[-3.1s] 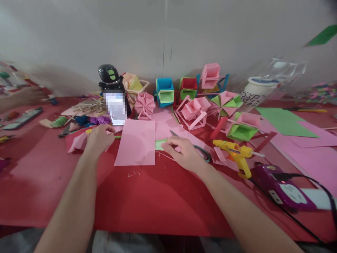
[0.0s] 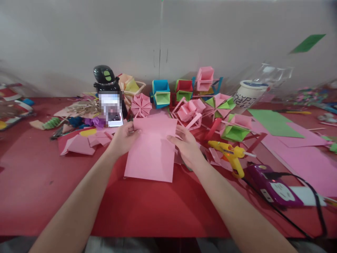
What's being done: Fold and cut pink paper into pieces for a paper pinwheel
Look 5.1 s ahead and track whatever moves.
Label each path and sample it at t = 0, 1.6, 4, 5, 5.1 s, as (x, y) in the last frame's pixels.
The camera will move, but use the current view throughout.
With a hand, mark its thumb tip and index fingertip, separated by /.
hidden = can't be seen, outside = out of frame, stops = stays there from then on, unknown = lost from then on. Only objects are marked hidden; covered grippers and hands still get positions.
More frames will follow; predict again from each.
pink paper sheet: (152, 149) (157, 152) (154, 141) (163, 135) (164, 136)
left hand: (143, 131)/(144, 127) (154, 131)/(153, 129) (155, 135)/(155, 131) (145, 126)/(141, 123) (145, 127)/(141, 121)
right hand: (167, 137)/(173, 127) (157, 155)/(151, 142) (153, 162)/(156, 129) (167, 137)/(166, 132) (170, 136)/(167, 131)

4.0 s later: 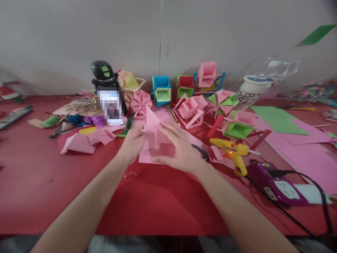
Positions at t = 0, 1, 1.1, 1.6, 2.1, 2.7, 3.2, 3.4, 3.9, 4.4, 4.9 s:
pink paper sheet: (155, 138) (164, 133) (165, 134) (165, 137) (168, 138) stops
left hand: (155, 133)/(155, 129) (145, 124)/(141, 120) (146, 124)/(142, 119) (147, 124)/(140, 120) (149, 128)/(142, 113) (147, 126)/(140, 120) (147, 126)/(140, 122) (147, 127)/(140, 122) (146, 127)/(139, 122) (143, 124)/(137, 120) (143, 123)/(137, 120)
right hand: (154, 160)/(156, 127) (168, 135)/(167, 129) (171, 133)/(168, 129) (175, 131)/(176, 127) (177, 127)/(180, 127) (177, 131)/(180, 130) (175, 129)/(174, 127) (175, 129)/(174, 125) stops

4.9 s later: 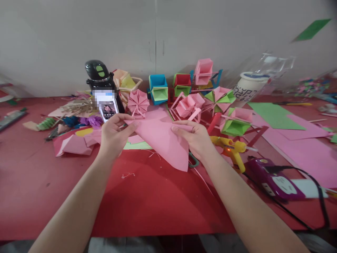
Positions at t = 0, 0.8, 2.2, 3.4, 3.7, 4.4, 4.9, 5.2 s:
left hand: (140, 123)/(133, 120) (136, 122)/(131, 118) (130, 118)/(129, 115) (130, 116)/(134, 115) (146, 124)/(145, 123) (136, 119)/(136, 124) (141, 120)/(144, 124) (145, 123)/(149, 127)

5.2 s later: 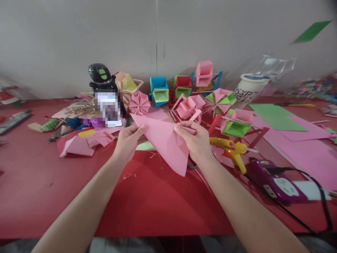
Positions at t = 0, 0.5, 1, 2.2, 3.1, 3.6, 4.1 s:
pink paper sheet: (166, 141) (166, 139) (166, 136) (168, 137) (169, 133) (168, 130) (166, 126)
left hand: (147, 124)/(150, 129) (154, 131)/(155, 133) (158, 133)/(159, 132) (162, 135)/(160, 140) (162, 141)/(160, 143) (160, 142)/(158, 144) (151, 131)/(151, 135)
right hand: (176, 127)/(178, 126) (177, 125)/(180, 125) (179, 125)/(181, 124) (182, 123)/(184, 123) (185, 122)/(187, 122) (185, 122)/(188, 121) (181, 125)/(185, 121)

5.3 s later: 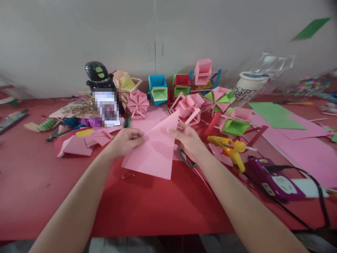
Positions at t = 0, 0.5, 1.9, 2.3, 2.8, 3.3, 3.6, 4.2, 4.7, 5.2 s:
pink paper sheet: (155, 151) (149, 164) (141, 152) (144, 141) (177, 125) (173, 116) (155, 106) (137, 102) (109, 93) (129, 99)
left hand: (150, 139)/(147, 143) (156, 142)/(153, 148) (132, 137)/(132, 139) (126, 131)/(128, 133) (154, 142)/(164, 143) (160, 133)/(161, 147) (147, 126)/(150, 138) (145, 126)/(146, 134) (127, 118)/(125, 124) (151, 133)/(153, 135)
right hand: (168, 130)/(169, 127) (165, 133)/(167, 131) (169, 132)/(175, 139) (176, 124)/(179, 131) (167, 130)/(161, 131) unknown

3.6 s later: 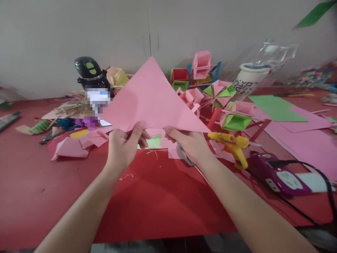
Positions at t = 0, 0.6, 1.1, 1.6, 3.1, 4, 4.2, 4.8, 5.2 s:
pink paper sheet: (152, 102) (132, 99) (99, 89) (122, 96) (124, 99) (152, 124) (160, 129) (162, 131) (164, 136)
left hand: (144, 124)/(148, 138) (142, 124)/(142, 133) (121, 117)/(120, 123) (148, 132)/(150, 134) (112, 122)/(114, 123) (144, 126)/(140, 121) (148, 127)/(146, 123) (138, 127)/(137, 124) (133, 127)/(133, 126)
right hand: (165, 127)/(166, 132) (175, 124)/(176, 126) (188, 113)/(187, 114) (164, 128)/(163, 137) (166, 128)/(166, 136) (161, 134)/(160, 133) (167, 127)/(165, 128) (173, 126)/(168, 123) (174, 127)/(169, 122)

